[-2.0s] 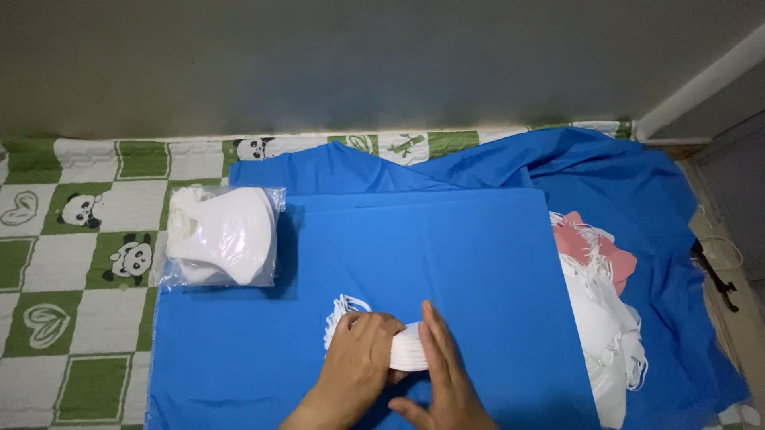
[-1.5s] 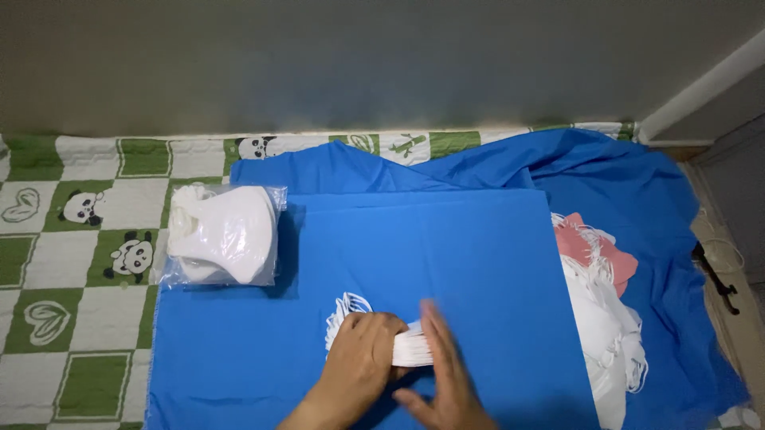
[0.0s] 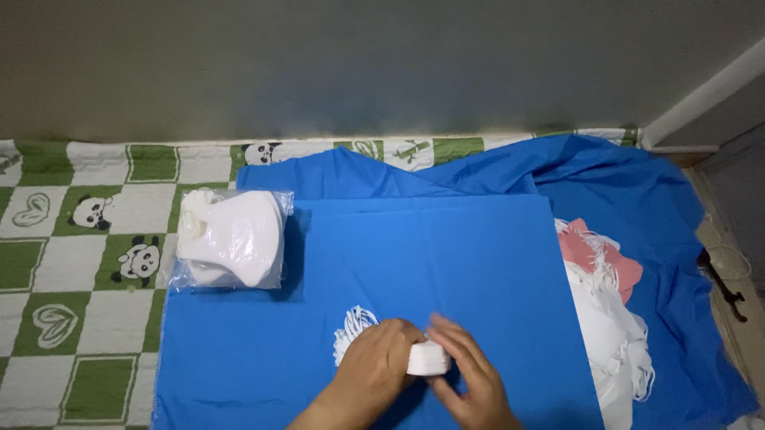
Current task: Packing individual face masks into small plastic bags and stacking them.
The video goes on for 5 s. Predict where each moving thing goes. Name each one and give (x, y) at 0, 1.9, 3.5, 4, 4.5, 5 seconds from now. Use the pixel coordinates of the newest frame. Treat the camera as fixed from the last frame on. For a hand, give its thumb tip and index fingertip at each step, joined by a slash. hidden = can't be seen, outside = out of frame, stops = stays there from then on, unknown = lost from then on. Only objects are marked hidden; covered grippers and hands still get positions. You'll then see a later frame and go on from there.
clear plastic bag: hidden hidden (489, 332) (433, 268) (394, 244) (393, 247)
clear plastic bag: hidden hidden (531, 343) (695, 371) hidden hidden
left hand: (427, 357)/(422, 339) (347, 329)/(344, 311) (439, 318)/(435, 308) (390, 255)/(385, 266) (356, 269)/(371, 268) (384, 280)/(388, 260)
right hand: (431, 382)/(428, 335) outside (567, 297)/(554, 274) (754, 373)/(758, 350) unknown

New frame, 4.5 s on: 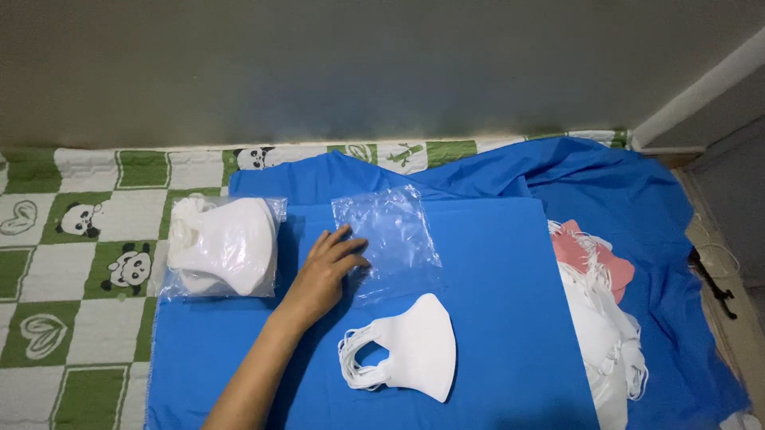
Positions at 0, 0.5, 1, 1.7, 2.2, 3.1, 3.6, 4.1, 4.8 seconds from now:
stack of white face masks: (415, 350) (415, 350) (413, 350) (397, 365) (393, 332) (394, 332) (399, 327) (404, 309) (404, 304)
clear plastic bag: (387, 241) (386, 244) (380, 245) (386, 254) (391, 263) stops
left hand: (349, 266)/(365, 266) (377, 277)/(381, 257) (372, 278)/(375, 258) (379, 279)/(379, 266) (388, 291)/(385, 285) (381, 303)/(388, 288) (362, 304)/(361, 295) (363, 308)/(360, 299) (360, 306)/(357, 302)

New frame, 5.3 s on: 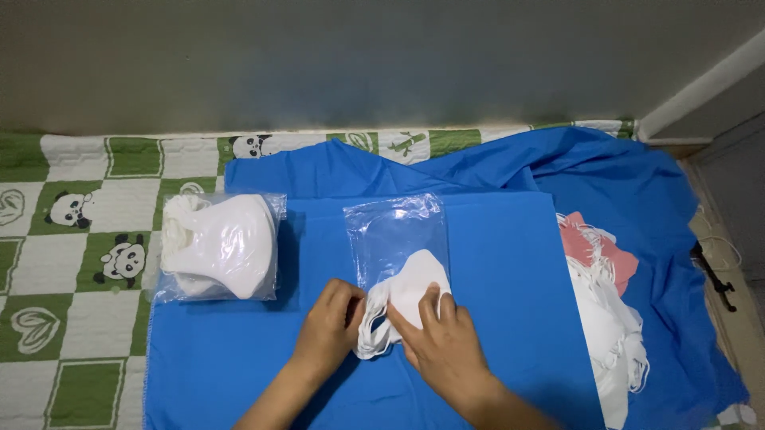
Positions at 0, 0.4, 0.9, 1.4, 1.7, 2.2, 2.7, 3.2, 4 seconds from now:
left hand: (363, 304)/(359, 299) (364, 308)/(360, 308) (384, 310)/(360, 302) (403, 305)/(373, 278) (372, 300)/(365, 279) (369, 304)/(365, 284) (371, 306)/(371, 281) (374, 301)/(368, 284) (376, 300)/(372, 276)
right hand: (405, 336)/(392, 297) (402, 322)/(393, 281) (407, 330)/(393, 286) (406, 334)/(402, 299) (410, 336)/(385, 294) (413, 346)/(405, 309) (396, 380)/(388, 344) (400, 393)/(392, 357) (459, 342)/(458, 306)

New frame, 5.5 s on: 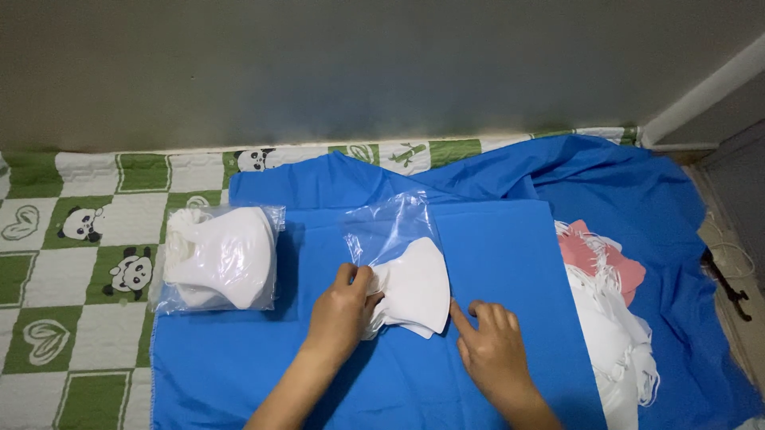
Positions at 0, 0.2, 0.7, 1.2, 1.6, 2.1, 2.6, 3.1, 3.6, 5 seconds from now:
stack of white face masks: (409, 288) (407, 291) (409, 283) (412, 264) (412, 266) (417, 262) (414, 258) (414, 252) (408, 238) (402, 255)
clear plastic bag: (397, 257) (395, 256) (402, 254) (411, 249) (410, 250) (408, 247) (401, 244) (400, 242) (390, 236) (391, 251)
left hand: (375, 296)/(368, 273) (384, 301)/(395, 269) (416, 316)/(425, 295) (414, 316)/(416, 285) (364, 282)/(361, 258) (374, 280)/(373, 284) (372, 277)/(373, 283) (372, 282)/(375, 287) (375, 287)/(370, 293) (386, 306)/(383, 260)
right hand: (465, 334)/(453, 302) (464, 336)/(451, 306) (463, 338)/(453, 310) (465, 336)/(451, 307) (432, 330)/(428, 305) (398, 307)/(389, 287) (377, 337)/(396, 286) (397, 277)/(397, 272) (385, 254)/(389, 257) (397, 340)/(391, 311)

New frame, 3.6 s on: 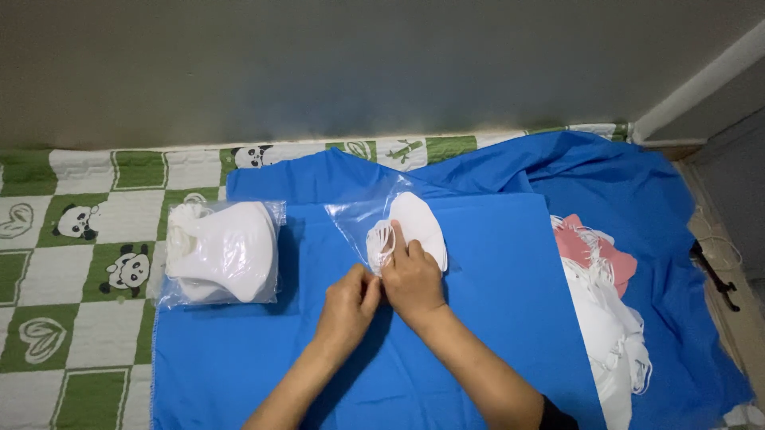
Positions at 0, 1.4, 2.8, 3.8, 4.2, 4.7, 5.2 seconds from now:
stack of white face masks: (410, 236) (404, 253) (405, 270) stops
clear plastic bag: (392, 234) (393, 249) (402, 273) stops
left hand: (377, 284)/(372, 290) (387, 303)/(386, 257) (382, 315)/(361, 282) (403, 302)/(385, 259) (395, 282)/(376, 255) (385, 275)/(373, 255) (373, 256)/(375, 240)
right hand: (388, 251)/(391, 255) (399, 337)/(392, 308) (415, 353)/(407, 328) (417, 307)/(423, 269) stops

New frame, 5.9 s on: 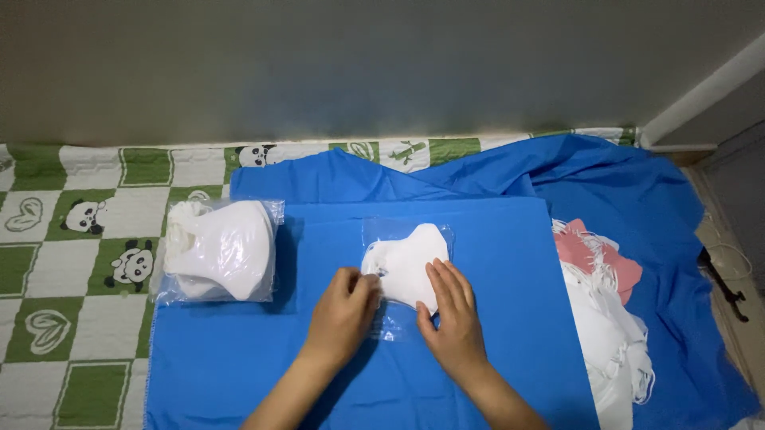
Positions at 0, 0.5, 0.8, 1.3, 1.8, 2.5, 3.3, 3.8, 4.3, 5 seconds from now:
left hand: (374, 293)/(372, 281) (378, 310)/(374, 284) (371, 299)/(375, 282) (370, 302)/(370, 293) (413, 308)/(418, 265) (408, 285)/(414, 256) (414, 299)/(413, 257) (431, 302)/(433, 274) (425, 284)/(428, 276) (386, 334)/(397, 314)
right hand: (420, 306)/(429, 266) (424, 307)/(428, 271) (427, 304)/(427, 271) (422, 309)/(421, 276) (428, 315)/(437, 267) (438, 334)/(429, 312) (431, 318)/(438, 312) (429, 340)/(427, 319) (429, 342)/(427, 324) (463, 357)/(442, 330)

